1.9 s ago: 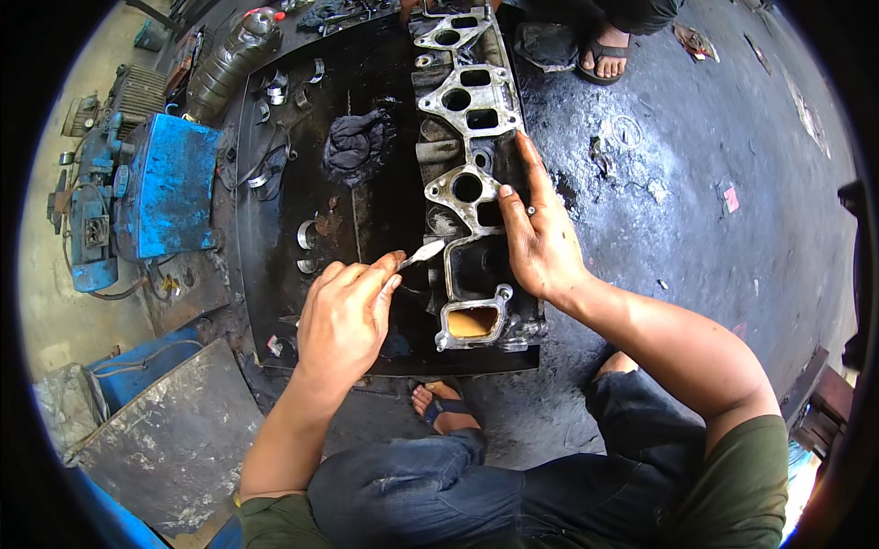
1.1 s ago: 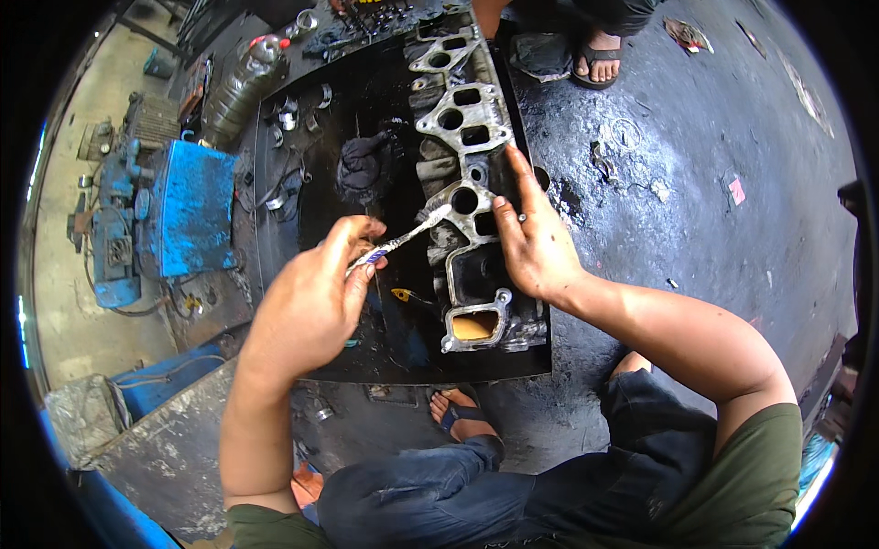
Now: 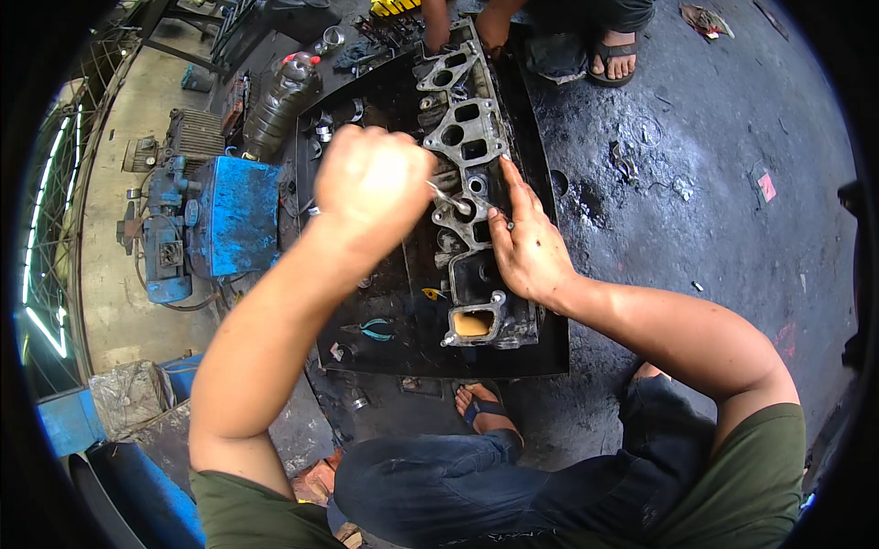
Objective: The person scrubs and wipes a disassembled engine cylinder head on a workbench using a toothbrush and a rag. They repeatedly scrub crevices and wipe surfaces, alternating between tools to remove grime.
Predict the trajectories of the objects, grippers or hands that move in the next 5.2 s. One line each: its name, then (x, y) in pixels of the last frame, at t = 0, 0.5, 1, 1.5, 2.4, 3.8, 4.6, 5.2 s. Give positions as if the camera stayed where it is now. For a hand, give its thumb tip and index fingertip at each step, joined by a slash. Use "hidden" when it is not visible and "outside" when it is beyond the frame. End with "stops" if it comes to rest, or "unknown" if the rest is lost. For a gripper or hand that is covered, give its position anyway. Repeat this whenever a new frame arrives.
white and purple toothbrush: (438, 192) (454, 226) (387, 229) (426, 335) (427, 350) stops
crumpled purplish-gray rag: (395, 172) (395, 172) (395, 172) (395, 172) (423, 197) (446, 163) (378, 250) (371, 288)
left hand: (425, 196)/(406, 179) (452, 227)/(415, 218) (395, 215)/(357, 223) (437, 338)/(433, 348) (414, 193)/(404, 186) (460, 176)/(438, 163) (378, 246)/(373, 247) (470, 359)/(444, 319)
right hand: (497, 214)/(511, 160) (496, 211)/(513, 155) (500, 209)/(516, 155) (522, 197)/(526, 148) (515, 206)/(526, 156) (497, 219)/(511, 161) (530, 150)/(555, 110) (588, 77)/(575, 65)

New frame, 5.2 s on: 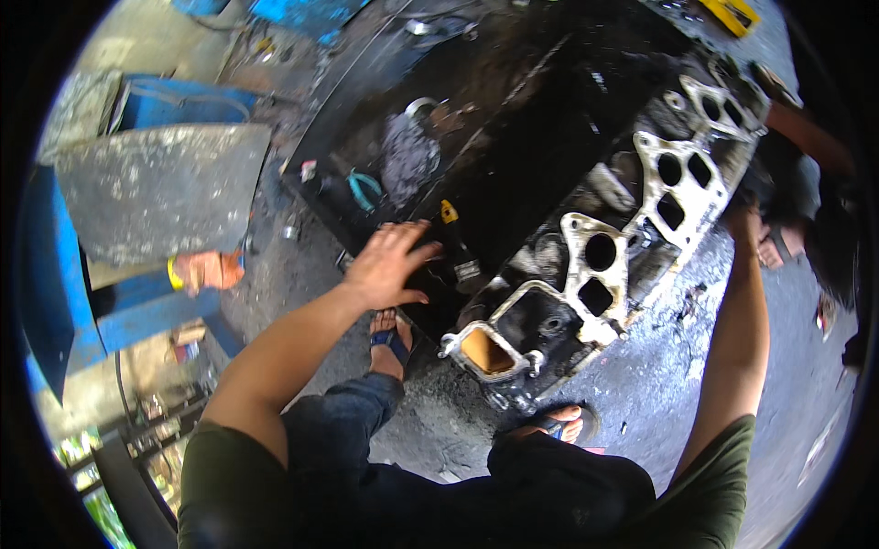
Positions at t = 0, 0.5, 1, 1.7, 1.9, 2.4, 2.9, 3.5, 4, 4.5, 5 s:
dark blue-gray cloth: (768, 199) (778, 206) (518, 61) (477, 326) (497, 345) (461, 335) hidden hidden (419, 269) (483, 275) (479, 279)
metal engine cylinder head: (611, 240) (611, 240) (611, 240) (604, 249) (592, 248) (581, 251) (582, 250) (582, 245) (592, 218) stops
paintbrush with yellow-tipped handle: (459, 247) (459, 247) (427, 225) (432, 213) stops
left hand: (423, 299)/(436, 245) (423, 214)/(439, 203) (449, 197)/(453, 180) (461, 336)/(469, 287) (467, 350)/(491, 341) (456, 320)/(462, 310) (475, 324)/(485, 311) (462, 343)/(464, 329) (416, 244)/(437, 234) (546, 273)/(547, 251) (540, 272)/(551, 256)
right hand: (732, 205)/(736, 186) (748, 249)/(747, 242) (542, 144)/(572, 129) (677, 197)/(705, 152) (670, 178)/(704, 144) (659, 162)/(687, 128) (630, 160)/(677, 111) (640, 141)/(691, 109) (698, 147)/(743, 128) (669, 131)/(735, 128) (668, 132)/(728, 127)

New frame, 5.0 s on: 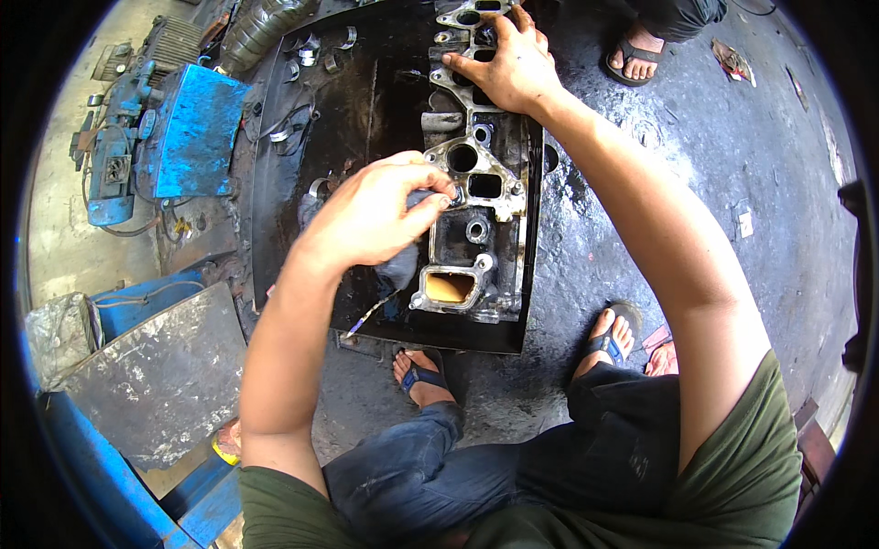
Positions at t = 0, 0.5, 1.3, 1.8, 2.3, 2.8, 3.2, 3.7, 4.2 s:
dark blue-gray cloth: (407, 247) (408, 250) (398, 183) (399, 240) (398, 240) (409, 221) (410, 205) (407, 216) (414, 202)
left hand: (438, 208)/(442, 195) (450, 208)/(447, 193) (410, 179)/(401, 173) (435, 201)/(420, 189) (425, 183)/(401, 179) (427, 184)/(415, 179) (424, 181)/(412, 187) (416, 181)/(407, 185) (425, 184)/(413, 187)

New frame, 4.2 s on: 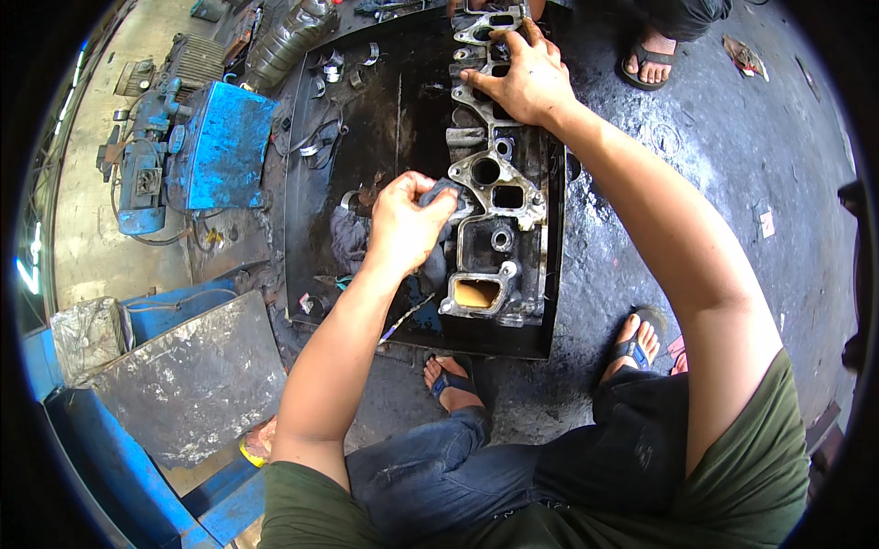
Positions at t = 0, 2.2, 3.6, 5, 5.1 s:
dark blue-gray cloth: (442, 213) (474, 197) (482, 232) hidden hidden
metal engine cylinder head: (496, 170) (508, 168) (492, 174) (500, 192) (499, 192)
left hand: (453, 196)/(442, 198) (471, 206)/(449, 201) (479, 233)/(479, 226) (519, 333)/(512, 310) (529, 336)/(529, 313)
right hand: (465, 78)/(497, 28) (472, 76)/(498, 30) (457, 73)/(493, 25) (466, 47)/outside (470, 39)/outside

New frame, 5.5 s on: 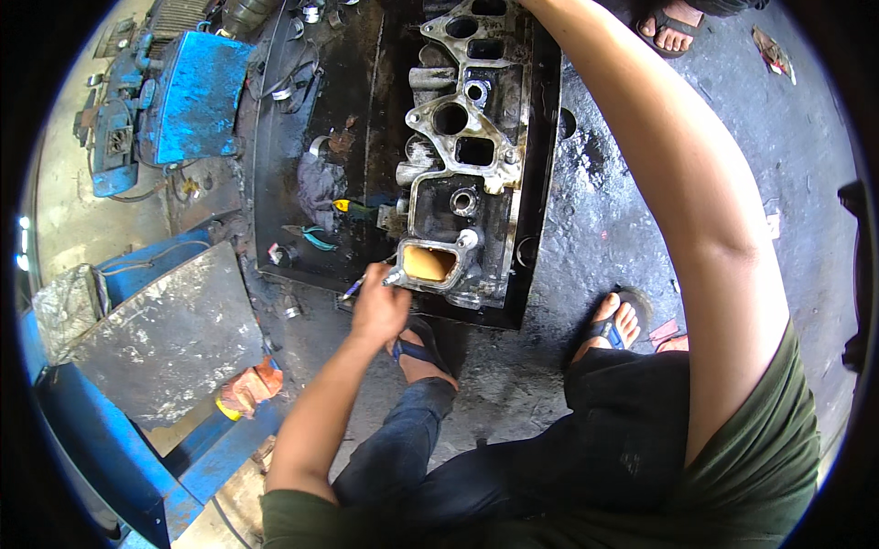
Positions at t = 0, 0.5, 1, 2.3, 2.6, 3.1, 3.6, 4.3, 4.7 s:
dark blue-gray cloth: hidden (450, 180) (456, 174) (409, 194) (369, 202) (405, 192) (350, 181) (369, 175) (455, 183)
metal engine cylinder head: (467, 135) (460, 135) (455, 133) (445, 142) (445, 141) (446, 141) (442, 146) (445, 141) (451, 138)
left hand: (402, 291)/(401, 275) (452, 212)/(456, 186) (437, 200)/(442, 176) (421, 220)/(411, 208) (365, 198)/(347, 182) (421, 209)/(377, 160) (375, 193)/(346, 146) (369, 187)/(373, 158) (443, 202)/(426, 171)

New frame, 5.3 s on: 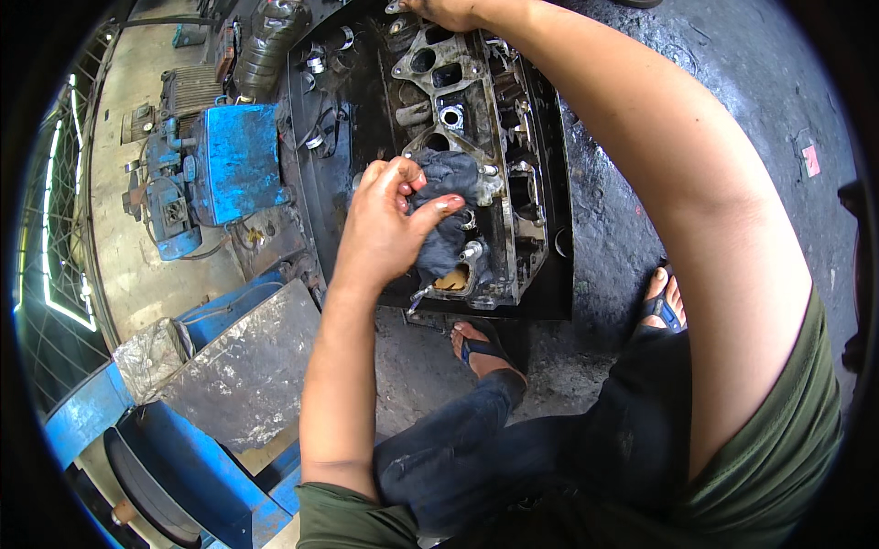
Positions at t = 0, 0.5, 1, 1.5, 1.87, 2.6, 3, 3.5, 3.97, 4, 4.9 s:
dark blue-gray cloth: (444, 203) (502, 241) (434, 218) hidden hidden (395, 252) (457, 231) (455, 230) (369, 245) (356, 244) (394, 227)
metal engine cylinder head: (467, 154) (459, 141) (468, 148) (489, 140) (546, 133) (435, 166) (463, 134) (462, 135) stops
left hand: (449, 210)/(416, 188) (495, 258)/(474, 221) (415, 196)/(407, 209) (456, 274)/(447, 270) (547, 288)/(546, 259) (410, 304)/(394, 256) (471, 263)/(437, 218) (469, 263)/(444, 232) (360, 278)/(359, 254) (350, 278)/(351, 255) (387, 240)/(383, 221)
right hand: (406, 3)/outside (410, 1)/outside outside outside (602, 112)/(606, 79) (481, 212)/(491, 121) (497, 222)/(527, 143) (494, 225)/(525, 140) (499, 228)/(528, 143) stops

